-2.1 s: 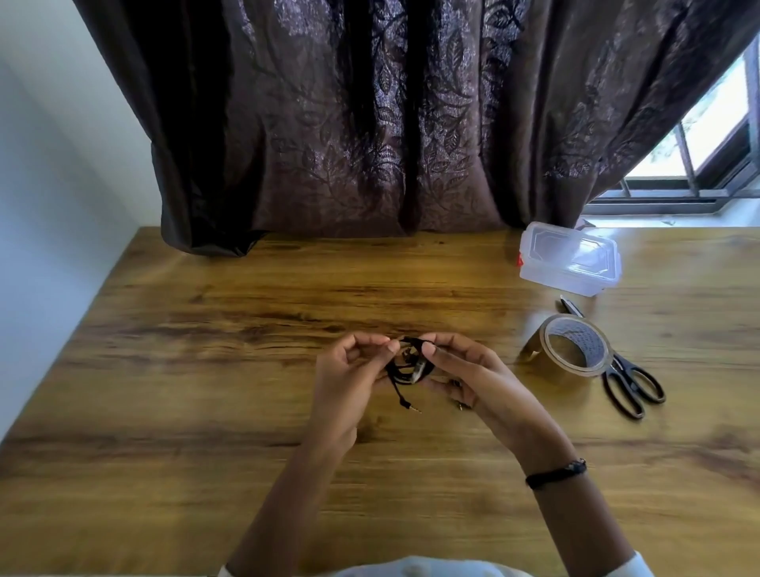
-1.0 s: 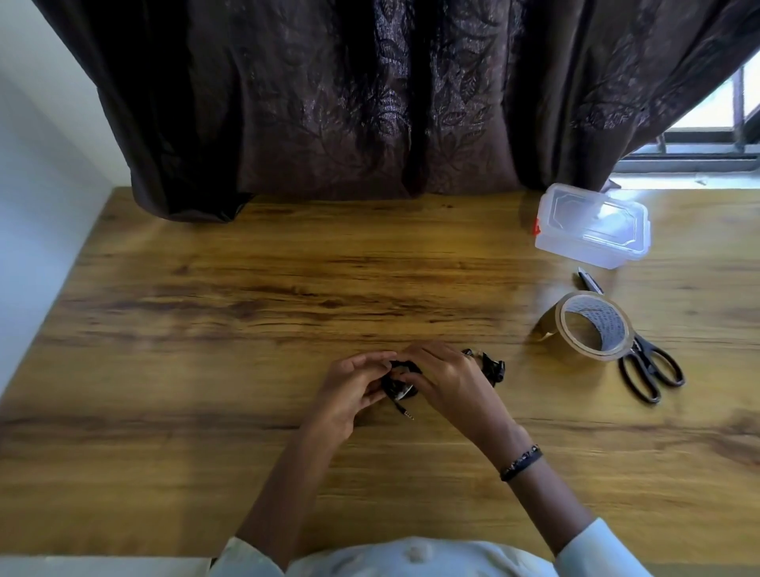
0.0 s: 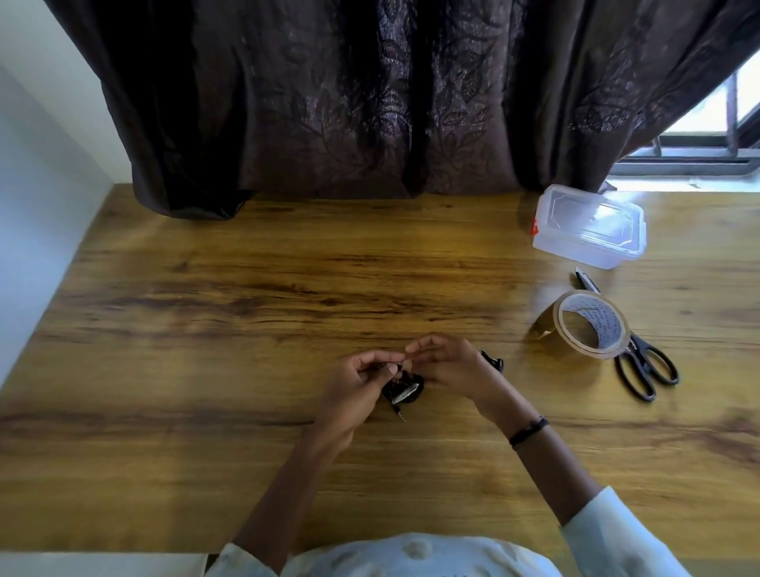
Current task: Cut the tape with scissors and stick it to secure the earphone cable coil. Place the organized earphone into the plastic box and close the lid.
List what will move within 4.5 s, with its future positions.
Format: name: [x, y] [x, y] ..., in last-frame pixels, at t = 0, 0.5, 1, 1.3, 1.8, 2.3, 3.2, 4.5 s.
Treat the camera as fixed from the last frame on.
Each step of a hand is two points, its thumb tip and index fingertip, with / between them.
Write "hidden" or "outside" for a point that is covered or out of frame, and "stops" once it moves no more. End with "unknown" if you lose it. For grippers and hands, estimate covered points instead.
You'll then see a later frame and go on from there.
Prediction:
coiled black earphones with silver remote: [403, 387] [409, 384] [407, 369] [407, 370] [410, 376] stops
clear plastic box with red latches: [587, 237] [587, 237] [587, 237] [587, 237] [587, 237] [589, 235] [580, 229] [469, 448]
clear plastic lid: [591, 220] [591, 220] [591, 220] [591, 220] [591, 220] [596, 219] [586, 216] [472, 447]
left hand: [396, 365]/[405, 356] [400, 362]/[397, 350] [393, 351]/[393, 346] [393, 348]/[393, 347] [420, 301]/[427, 298] [545, 219]/[547, 214] [544, 220]/[530, 203] [419, 478]/[405, 451]
right hand: [405, 365]/[405, 354] [407, 359]/[418, 349] [413, 343]/[408, 345] [416, 347]/[411, 343] [506, 297]/[494, 291] [642, 222]/[643, 216] [642, 226]/[655, 218] [533, 465]/[540, 428]

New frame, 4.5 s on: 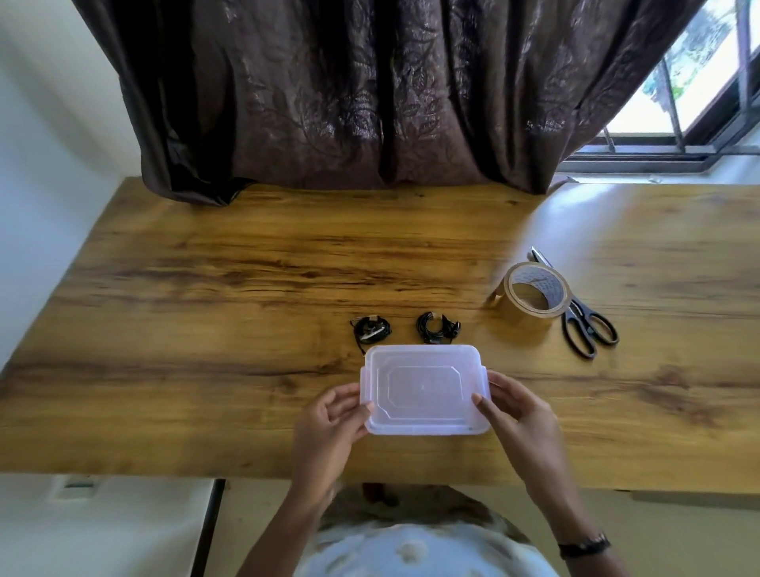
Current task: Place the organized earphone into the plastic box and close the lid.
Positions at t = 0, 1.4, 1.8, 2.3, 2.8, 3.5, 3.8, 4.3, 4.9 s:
coiled black cable: [438, 328] [438, 328] [438, 328] [438, 328] [438, 328] [438, 328] [438, 328] [434, 328] [437, 304]
clear plastic lid: [424, 389] [417, 383] [416, 379] [525, 350] [563, 409] [548, 391] stops
left hand: [373, 408]/[363, 388] [355, 397]/[364, 383] [365, 404]/[363, 388] [364, 376]/[366, 360] [565, 465]/[557, 423] [543, 410]/[549, 394] [423, 295]/[426, 292] [426, 321]/[424, 311] [436, 289]/[432, 284]
right hand: [474, 400]/[483, 372] [420, 433]/[399, 329] [422, 432]/[403, 323] [521, 379]/[505, 310] [593, 394]/[556, 372] [557, 358]/[561, 341] [476, 307]/[464, 309] [443, 322]/[439, 313] [446, 295]/[444, 284]

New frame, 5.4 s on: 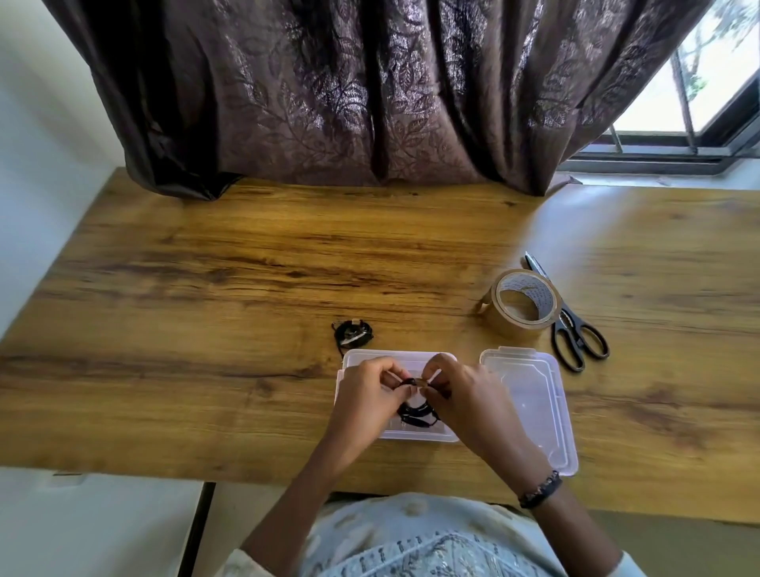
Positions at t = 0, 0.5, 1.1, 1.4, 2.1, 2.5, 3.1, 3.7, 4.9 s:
coiled black earphones with silver remote: [353, 334] [353, 334] [353, 334] [353, 334] [356, 333] [361, 315] [422, 361] [420, 394] hidden
coiled black cable: [418, 403] [387, 401] [372, 396] stops
left hand: [415, 387]/[412, 381] [384, 366]/[386, 362] [346, 366]/[352, 353] [337, 344]/[342, 334] [340, 324]/[339, 315] [348, 309]/[346, 296] [407, 356]/[404, 340] [413, 386]/[412, 374] [479, 385]/[487, 371]
right hand: [422, 385]/[425, 374] [394, 383]/[396, 373] [394, 384]/[388, 376] [392, 338]/[387, 347] [370, 325]/[368, 324] [376, 307]/[375, 303] [439, 349]/[436, 348] [435, 392]/[438, 393] [522, 357]/[515, 347]

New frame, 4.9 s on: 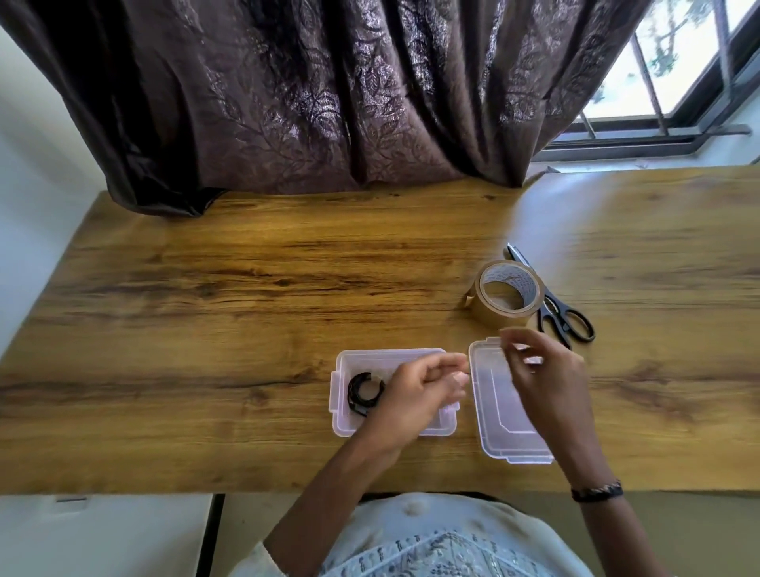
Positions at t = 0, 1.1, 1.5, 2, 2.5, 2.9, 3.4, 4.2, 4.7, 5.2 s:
clear plastic lid: [513, 401] [489, 346] [409, 393] [394, 389] stops
left hand: [463, 376]/[471, 362] [424, 346]/[439, 334] [349, 385]/[348, 372] [336, 378]/[327, 363] [337, 375]/[330, 360] [340, 385]/[338, 381] [341, 383]/[333, 378] [444, 424]/[426, 350] stops
right hand: [506, 345]/[498, 337] [504, 343]/[497, 318] [407, 432]/[376, 410] [383, 437]/[355, 411] [372, 439]/[354, 408] [445, 382]/[449, 373] [448, 382]/[450, 373] [462, 376]/[450, 368] [434, 398]/[454, 373] [440, 392]/[451, 378]

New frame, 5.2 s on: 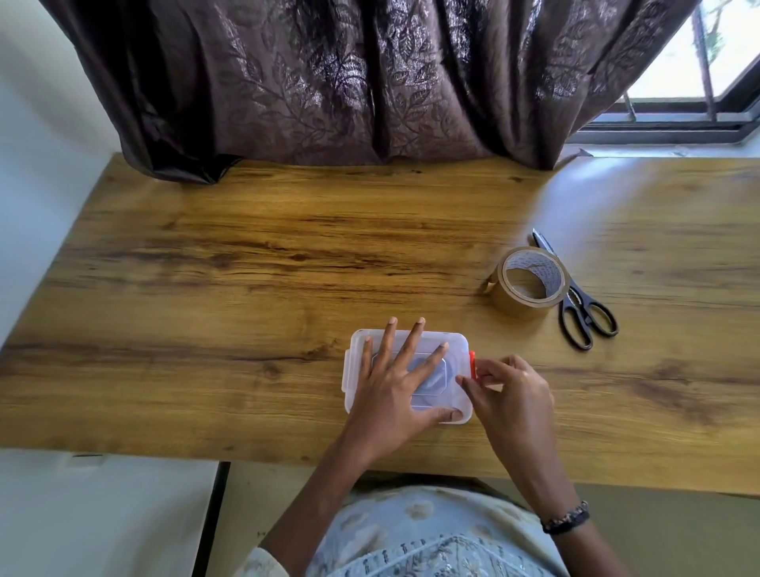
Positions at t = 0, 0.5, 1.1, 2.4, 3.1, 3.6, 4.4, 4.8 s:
coiled black earphones with silver remote: [428, 370] [428, 370] [428, 370] [428, 370] [533, 171] [549, 178] hidden hidden
coiled black cable: [384, 370] [384, 370] [384, 370] [384, 370] [489, 170] [517, 176] hidden hidden
clear plastic box with red latches: [410, 379] [409, 377] [409, 378] [411, 369] [509, 180] [529, 189] [533, 195] [534, 197]
clear plastic lid: [410, 376] [408, 374] [408, 374] [411, 364] [509, 170] [530, 177] [535, 183] [536, 183]
left hand: [458, 409]/[446, 336] [341, 361]/[356, 358] [357, 367]/[341, 342] [357, 373]/[342, 347] [455, 179]/[443, 166] [486, 187]/[482, 182] [492, 187]/[475, 179] [540, 305]/[537, 265]
right hand: [458, 379]/[470, 365] [379, 398]/[379, 351] [370, 432]/[379, 350] [470, 381]/[467, 369] [575, 178]/[577, 168] [581, 184]/[586, 180] [585, 191]/[592, 189] [564, 297]/[575, 279]

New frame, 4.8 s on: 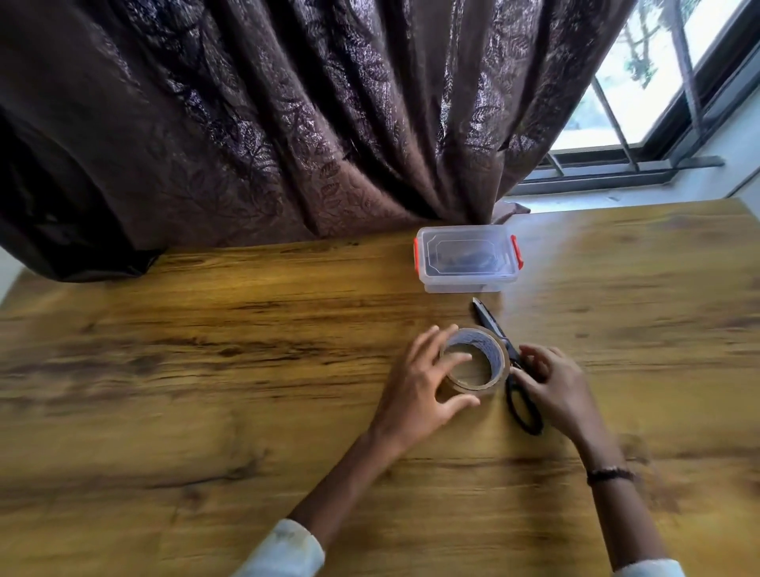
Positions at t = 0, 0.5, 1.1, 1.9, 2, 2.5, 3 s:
brown tape roll: [473, 360] [462, 381] [467, 375] [464, 347] stops
black-handled scissors: [514, 358] [513, 379] [530, 387] [514, 364] [514, 364] [508, 360] [507, 357]
left hand: [478, 396]/[471, 350] [459, 429]/[465, 410] [464, 419]/[472, 406] [463, 383]/[466, 368] [463, 383]/[467, 366] [463, 383]/[466, 368] [469, 390]/[472, 353]
right hand: [510, 372]/[520, 350] [501, 387]/[527, 380] [513, 396]/[528, 390] [505, 367]/[515, 361] [504, 364]/[515, 359] [500, 359]/[510, 356] [507, 361]/[514, 356]

